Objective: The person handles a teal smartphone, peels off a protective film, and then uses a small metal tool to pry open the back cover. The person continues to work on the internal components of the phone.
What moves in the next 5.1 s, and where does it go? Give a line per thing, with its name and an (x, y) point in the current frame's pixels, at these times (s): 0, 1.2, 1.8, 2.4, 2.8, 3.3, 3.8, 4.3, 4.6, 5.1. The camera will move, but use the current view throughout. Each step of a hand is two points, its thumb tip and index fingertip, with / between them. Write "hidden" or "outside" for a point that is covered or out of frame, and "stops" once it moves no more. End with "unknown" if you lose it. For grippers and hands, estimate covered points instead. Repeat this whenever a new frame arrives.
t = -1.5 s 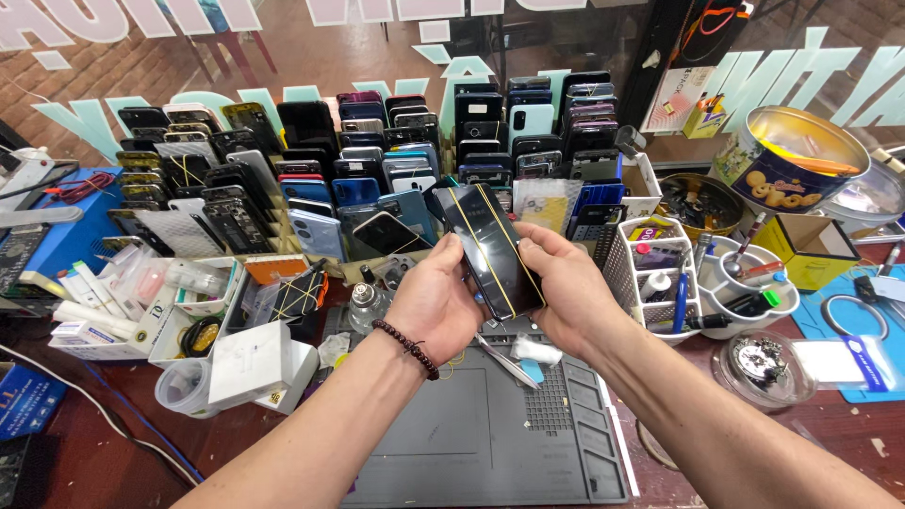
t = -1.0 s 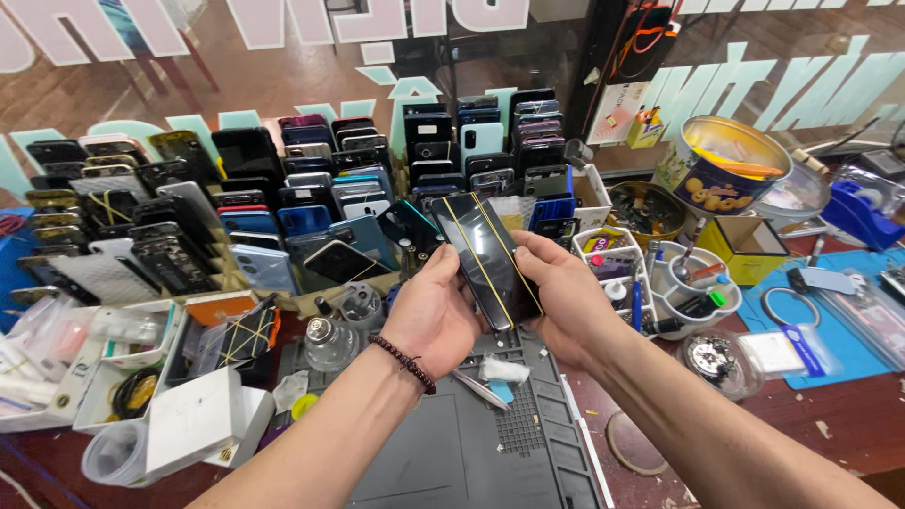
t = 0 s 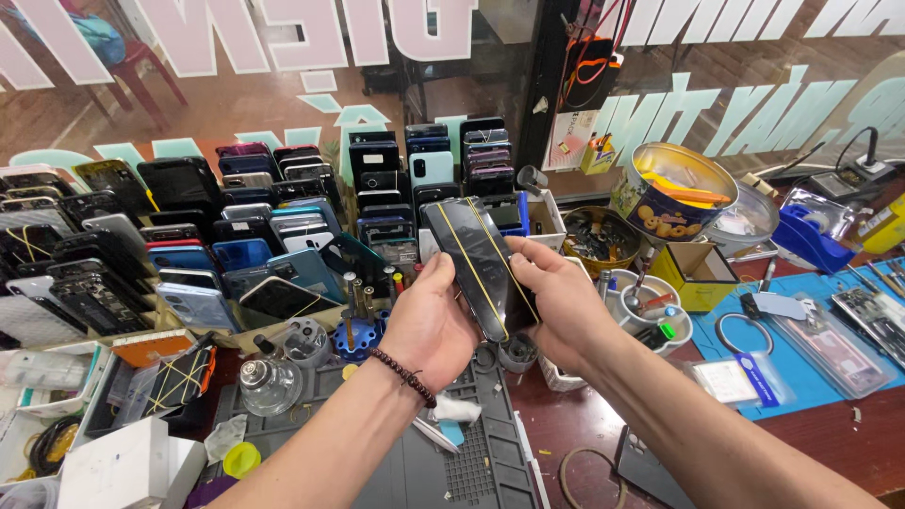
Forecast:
teal smartphone: (481, 269) (498, 269) (507, 281) stops
yellow rubber band: (472, 270) (486, 282) (493, 291) stops
yellow rubber band: (502, 262) (507, 272) (516, 283) stops
left hand: (442, 253)/(469, 247) (489, 198)/(476, 209) (497, 210)/(487, 218) stops
right hand: (514, 254)/(493, 240) (510, 233)/(469, 251) (513, 242)/(475, 262) (515, 244)/(478, 262) stops

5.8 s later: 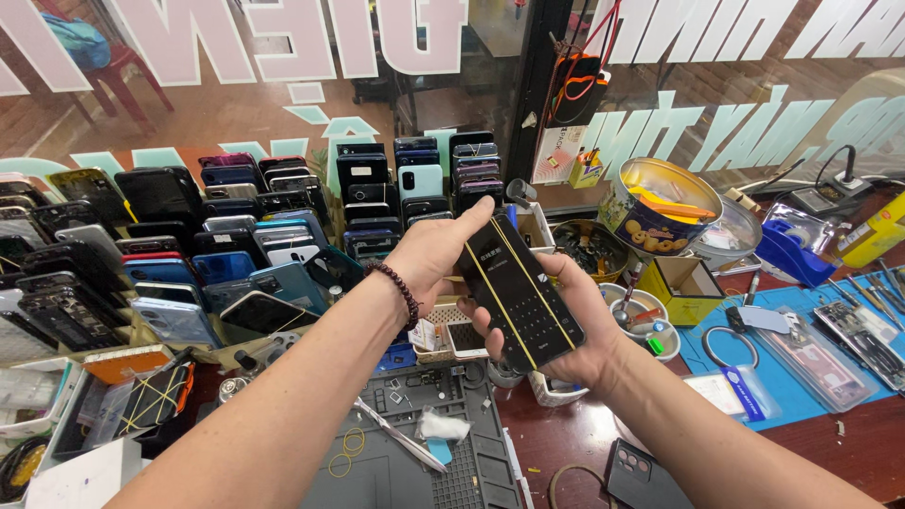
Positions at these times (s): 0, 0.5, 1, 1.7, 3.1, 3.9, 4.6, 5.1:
yellow rubber band: (499, 303) (522, 293) (510, 297) (505, 299) (489, 307) (487, 305) (490, 303) (495, 296)
yellow rubber band: (533, 283) (551, 281) (546, 283) (542, 282) (512, 294) (508, 293) (511, 292) (518, 284)
right hand: (528, 255)/(473, 273) (541, 257)/(477, 271) (543, 252)/(479, 273) (542, 252)/(474, 272) (509, 247)/(469, 278) (504, 250)/(474, 276) (507, 249)/(478, 275) (514, 238)/(479, 274)

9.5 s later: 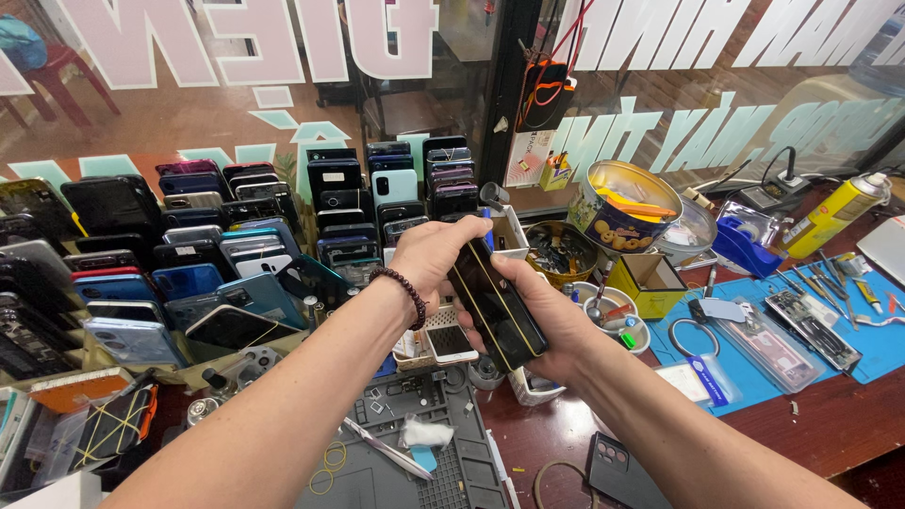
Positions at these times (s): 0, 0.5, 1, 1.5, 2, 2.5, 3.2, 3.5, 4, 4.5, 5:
teal smartphone: (495, 301) (509, 269) (506, 272) (496, 283) (473, 285) (470, 262) (465, 257) (464, 255) (463, 247) (473, 256) (460, 266)
yellow rubber band: (481, 312) (488, 282) (485, 286) (480, 290) (459, 292) (451, 263) (450, 255) (448, 256) (456, 246) (477, 254) (466, 264)
yellow rubber band: (502, 298) (522, 261) (522, 267) (513, 274) (492, 280) (495, 213) (488, 259) (486, 254) (483, 241) (449, 270) (434, 273)
left hand: (485, 222)/(479, 237) (469, 192)/(482, 197) (473, 197)/(484, 199) (452, 201)/(471, 208) (442, 232)/(456, 225) (448, 231)/(449, 218) (435, 228)/(449, 215) (435, 253)/(452, 250) (451, 251)/(458, 246) (447, 226)/(462, 229) (438, 228)/(459, 223)
right hand: (497, 253)/(457, 287) (526, 225)/(472, 254) (529, 231)/(461, 259) (535, 232)/(470, 258) (498, 229)/(488, 216) (501, 223)/(494, 209) (507, 206)/(497, 200) (508, 205)/(496, 200) (435, 314)/(477, 262) (493, 264)/(444, 282) (479, 235)/(476, 250)

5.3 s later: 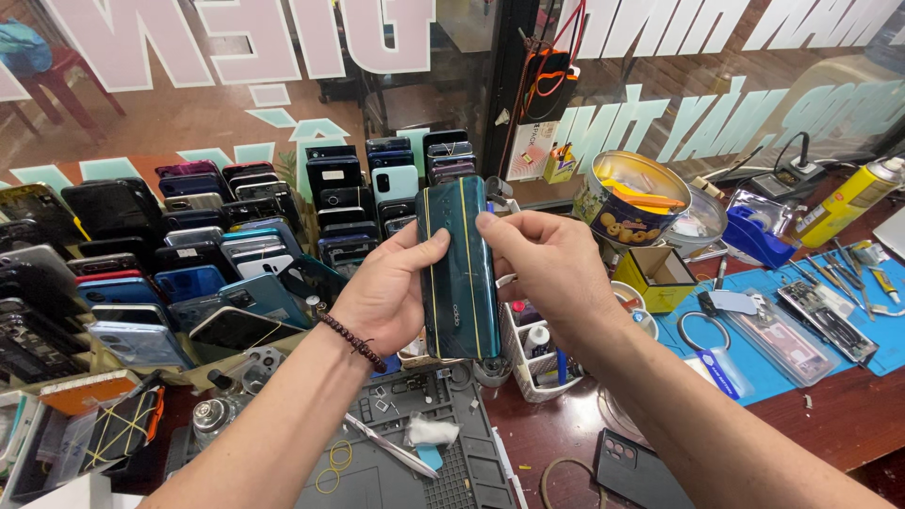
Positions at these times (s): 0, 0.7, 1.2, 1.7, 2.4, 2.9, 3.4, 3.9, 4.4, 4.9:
teal smartphone: (458, 269) (471, 277) (448, 273) (453, 269) (469, 272) (486, 258) (486, 259) (493, 249) (489, 254) (488, 265)
yellow rubber band: (470, 267) (491, 275) (453, 276) (455, 278) (489, 268) (506, 258) (503, 258) (510, 249) (505, 253) (504, 263)
yellow rubber band: (431, 271) (447, 278) (427, 284) (438, 280) (446, 275) (466, 258) (465, 258) (472, 247) (467, 254) (467, 264)
left hand: (442, 232)/(460, 215) (451, 237)/(470, 228) (442, 218)/(454, 225) (443, 220)/(456, 225) (439, 242)/(456, 230) (460, 267)/(479, 276) (461, 279)/(481, 280) (469, 287)/(485, 291) (456, 276)/(483, 287) (468, 276)/(483, 296)
right hand: (487, 228)/(481, 248) (500, 210)/(491, 238) (460, 242)/(457, 252) (459, 254)/(468, 253) (495, 245)/(489, 256) (517, 230)/(507, 239) (507, 249)/(495, 264) (520, 240)/(503, 257) (510, 245)/(499, 260) (510, 266)/(493, 273)

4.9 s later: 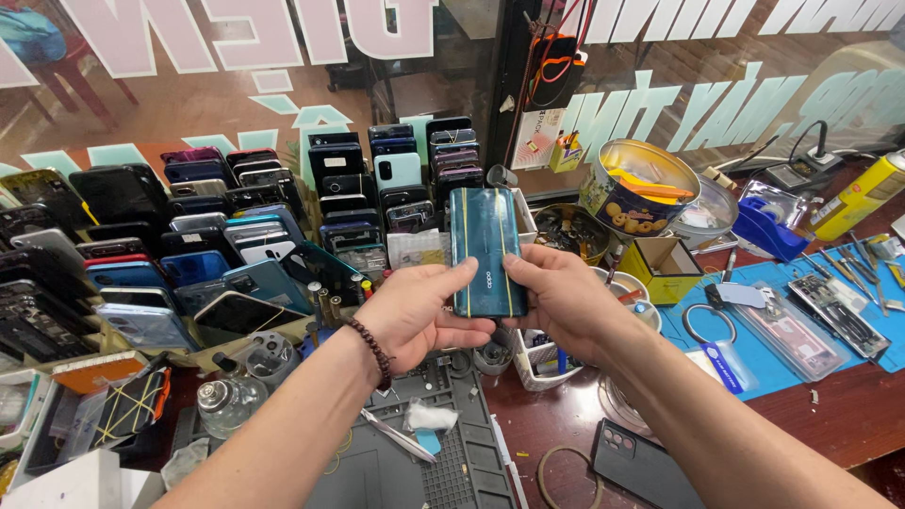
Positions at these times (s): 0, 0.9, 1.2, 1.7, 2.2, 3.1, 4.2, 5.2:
teal smartphone: (488, 253) (609, 280) (673, 290) (886, 290) outside outside outside outside
yellow rubber band: (503, 252) (624, 279) (666, 297) (874, 285) outside outside outside hidden
yellow rubber band: (467, 252) (584, 282) (677, 294) outside outside outside outside outside
left hand: (467, 264)/(482, 284) (595, 252)/(600, 262) (670, 236)/(692, 261) (859, 230)/outside outside outside outside outside
right hand: (510, 254)/(493, 261) (625, 289)/(610, 283) (690, 297)/(679, 285) outside outside outside outside outside

